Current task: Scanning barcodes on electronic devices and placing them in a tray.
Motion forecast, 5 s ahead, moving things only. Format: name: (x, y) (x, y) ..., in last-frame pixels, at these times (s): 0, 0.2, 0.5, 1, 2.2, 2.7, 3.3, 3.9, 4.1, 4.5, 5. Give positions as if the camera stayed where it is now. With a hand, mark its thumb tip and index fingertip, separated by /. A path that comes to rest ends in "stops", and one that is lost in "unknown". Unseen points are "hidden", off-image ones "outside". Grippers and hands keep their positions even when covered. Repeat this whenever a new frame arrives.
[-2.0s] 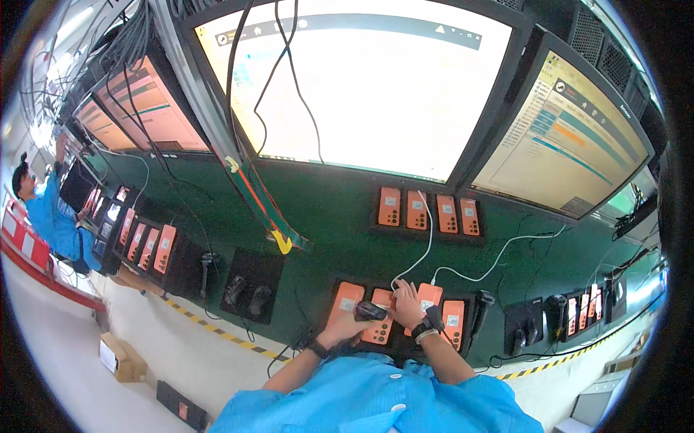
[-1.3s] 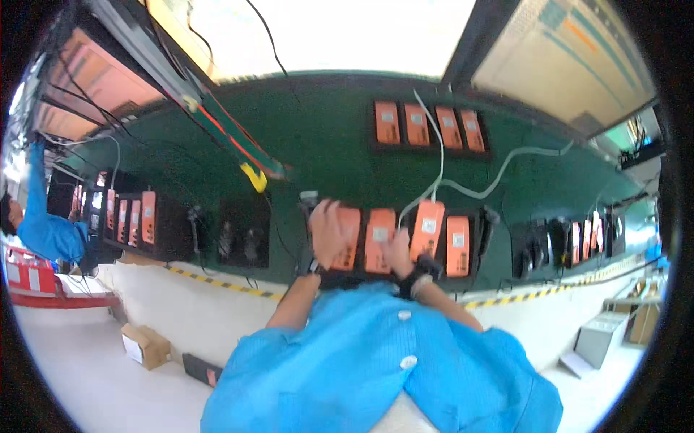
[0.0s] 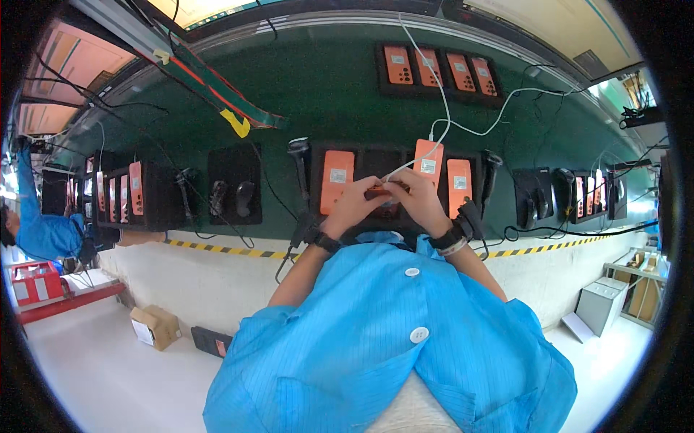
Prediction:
orange smartphone: (378, 195) (378, 194) (382, 183) (384, 172) stops
white USB cable: (446, 108) (443, 106) (441, 110) (421, 86) stops
white USB cable: hidden hidden hidden hidden hidden (655, 216) (656, 167) (659, 173) (652, 171) stops
left hand: (388, 200)/(384, 189) (385, 200)/(381, 186) (366, 225)/(367, 208) (396, 406)/(415, 400) (617, 351)/(621, 350) (650, 273)/(652, 272) (579, 197)/(576, 194) (579, 182)/(578, 178) (580, 184)/(577, 182) (565, 202)/(563, 196) (563, 204)/(561, 197)
right hand: (389, 188)/(389, 182) (388, 185)/(388, 181) (384, 187)/(384, 175) (423, 191)/(422, 183) (530, 320)/(528, 316) (575, 284)/(573, 282) (589, 172)/(588, 169) (592, 175)/(590, 176) (593, 167)/(593, 163) (581, 177)/(579, 170) (572, 171)/(569, 170)

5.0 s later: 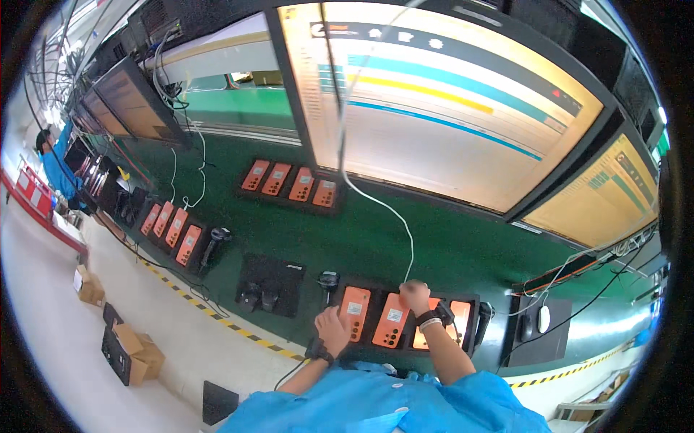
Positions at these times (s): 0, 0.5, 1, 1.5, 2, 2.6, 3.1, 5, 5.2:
black foam tray of orange phones: (290, 184) (290, 184) (290, 184) (290, 184) (290, 184) (290, 184) (290, 184) (347, 217) (379, 220)
orange smartphone: (324, 194) (324, 194) (324, 194) (324, 194) (324, 194) (324, 194) (324, 194) (389, 227) (420, 226)
right hand: (400, 286)/(404, 285) (399, 284)/(401, 284) (393, 279)/(395, 282) (392, 283)/(395, 288) (390, 284)/(394, 287) (390, 284)/(394, 286) (391, 284)/(395, 286) (395, 236)/(398, 239) (432, 244)/(435, 243)

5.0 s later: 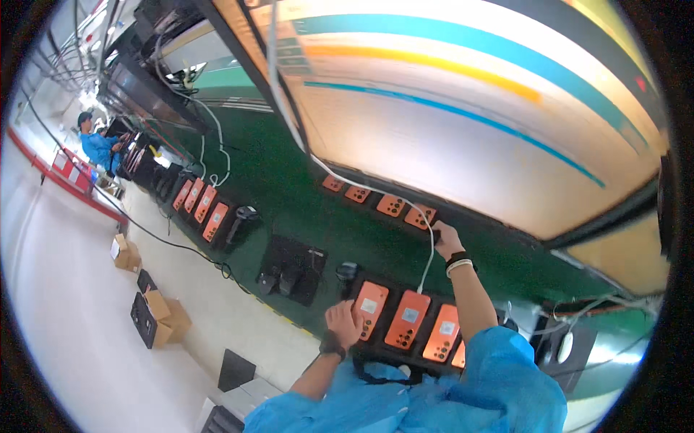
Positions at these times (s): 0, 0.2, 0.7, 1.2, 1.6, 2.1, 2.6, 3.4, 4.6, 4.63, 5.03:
white USB cable: (580, 314) (580, 314) (580, 314) (580, 314) (580, 314) (580, 314) (580, 314) (580, 314) (534, 370) (537, 373) (559, 357)
black foam tray of orange phones: (375, 201) (408, 215) (516, 300) (521, 344) (438, 347) (415, 341) stops
orange smartphone: (420, 216) (454, 225) (535, 311) (556, 374) (491, 362) (468, 352) (468, 352) (468, 352) (471, 356) stops
black barcode scanner: (504, 323) (504, 323) hidden hidden hidden (500, 325) (481, 368) (505, 326) (512, 330) stops
left hand: (356, 315)/(347, 304) (354, 309)/(347, 298) (356, 307)/(346, 294) (410, 286)/(433, 291) (350, 332)/(351, 316) (434, 330)/(439, 312) (468, 341)/(472, 307) (462, 336)/(463, 318) (472, 351)/(473, 342) (472, 351)/(474, 342) (475, 358)/(473, 350)
right hand: (427, 225)/(429, 230) (464, 242)/(467, 240) (517, 332)/(528, 314) (538, 410)/(550, 385) (493, 385)/(502, 362) (493, 332)/(497, 329) (475, 381)/(474, 381) (497, 333)/(506, 328) (486, 339)/(484, 334) (485, 340)/(484, 335) (483, 349)/(484, 343)

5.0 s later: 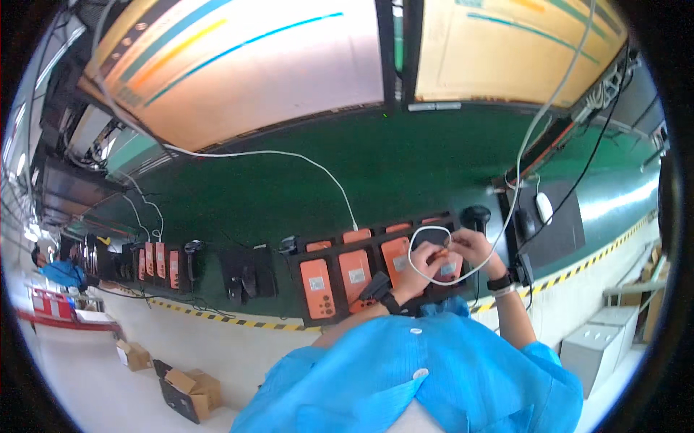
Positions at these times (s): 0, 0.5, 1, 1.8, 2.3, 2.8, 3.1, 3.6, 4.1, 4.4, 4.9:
white USB cable: (515, 200) (467, 116) (477, 143) stops
white USB cable: (271, 152) (271, 152) (271, 152) (279, 142) (346, 123) (318, 150) (299, 204) (287, 192) (289, 199) (291, 193) (298, 187)
orange smartphone: (447, 263) (435, 235) stops
orange smartphone: (357, 236) (357, 236) (355, 237) (356, 228) (335, 228) (330, 273) (317, 280) (298, 272) (307, 268) (325, 270) (325, 274)
clear screen protective film: hidden hidden hidden hidden hidden (350, 211) (350, 211) (355, 211) (348, 206) (309, 249) (321, 273)
left hand: (448, 259)/(442, 253) (359, 257)/(354, 249) (309, 291)/(296, 286) (308, 288)/(296, 283) (353, 262)/(343, 246) (324, 281)/(336, 265) (288, 273)/(323, 250) (262, 281)/(306, 240) (277, 267)/(311, 244) (294, 259)/(329, 243) (291, 263)/(335, 243)
right hand: (451, 247)/(450, 242) (433, 207)/(435, 194) (356, 228)/(361, 225) (354, 215)/(362, 217) (372, 194)/(363, 196) (369, 264)/(369, 254) (364, 292)/(347, 285) (360, 223)/(365, 221) (370, 203)/(361, 200) (347, 264)/(332, 258) (367, 289)/(344, 287)

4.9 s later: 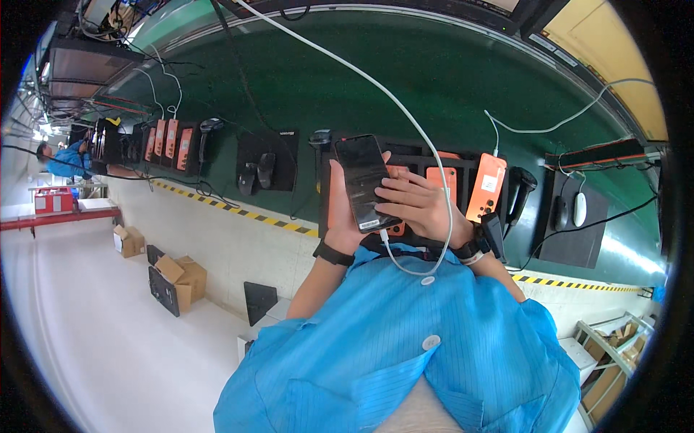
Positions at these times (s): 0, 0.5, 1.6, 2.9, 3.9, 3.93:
white USB cable: (363, 75) (358, 77) (390, 37) (328, 24) (346, 17) (344, 18)
orange smartphone: (367, 184) (365, 183) (364, 140) (395, 205) (412, 167) (411, 168)
left hand: (328, 161)/(384, 152) (330, 162)/(386, 158) (363, 148)/(366, 130) (402, 207)/(406, 192) (409, 191)/(411, 175) (409, 191)/(410, 175)
right hand: (404, 215)/(382, 206) (393, 231)/(383, 207) (406, 203)/(402, 160) (412, 179)/(409, 170) (416, 153)/(411, 141) (416, 153)/(411, 142)

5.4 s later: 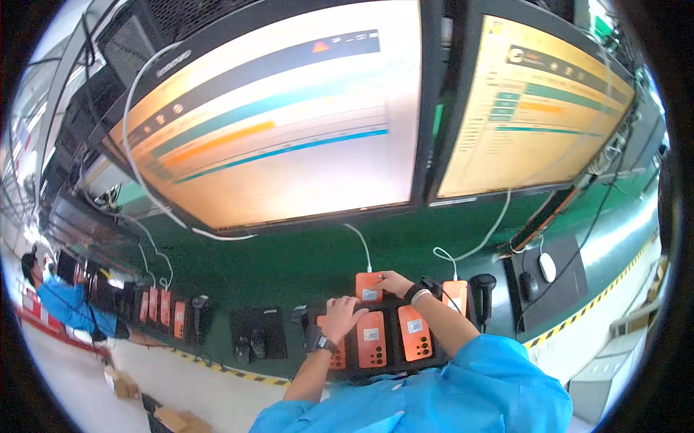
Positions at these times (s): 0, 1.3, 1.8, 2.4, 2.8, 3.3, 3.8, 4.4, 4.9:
white USB cable: (145, 264) (145, 264) (145, 264) (145, 264) (145, 264) (159, 257) (151, 269) (146, 253) (146, 253)
white USB cable: (159, 253) (159, 253) (159, 253) (173, 270) (177, 269) (185, 268) (197, 277) (210, 259) (210, 259)
white USB cable: (349, 226) (364, 235) stops
left hand: (365, 312)/(356, 304) (333, 374)/(327, 367) (261, 418)/(263, 415) (211, 409)/(212, 405) (157, 346)/(162, 347) (170, 289)/(171, 290) (161, 296)/(163, 296) (156, 286)/(161, 285) (217, 388)/(218, 395)
right hand: (368, 288)/(369, 283) (329, 373)/(327, 368) (228, 422)/(229, 418) (177, 285)/(187, 285) (176, 289)/(183, 292) (174, 290)/(179, 293) (177, 300)/(181, 300) (177, 341)/(183, 342) (116, 422)/(112, 413)

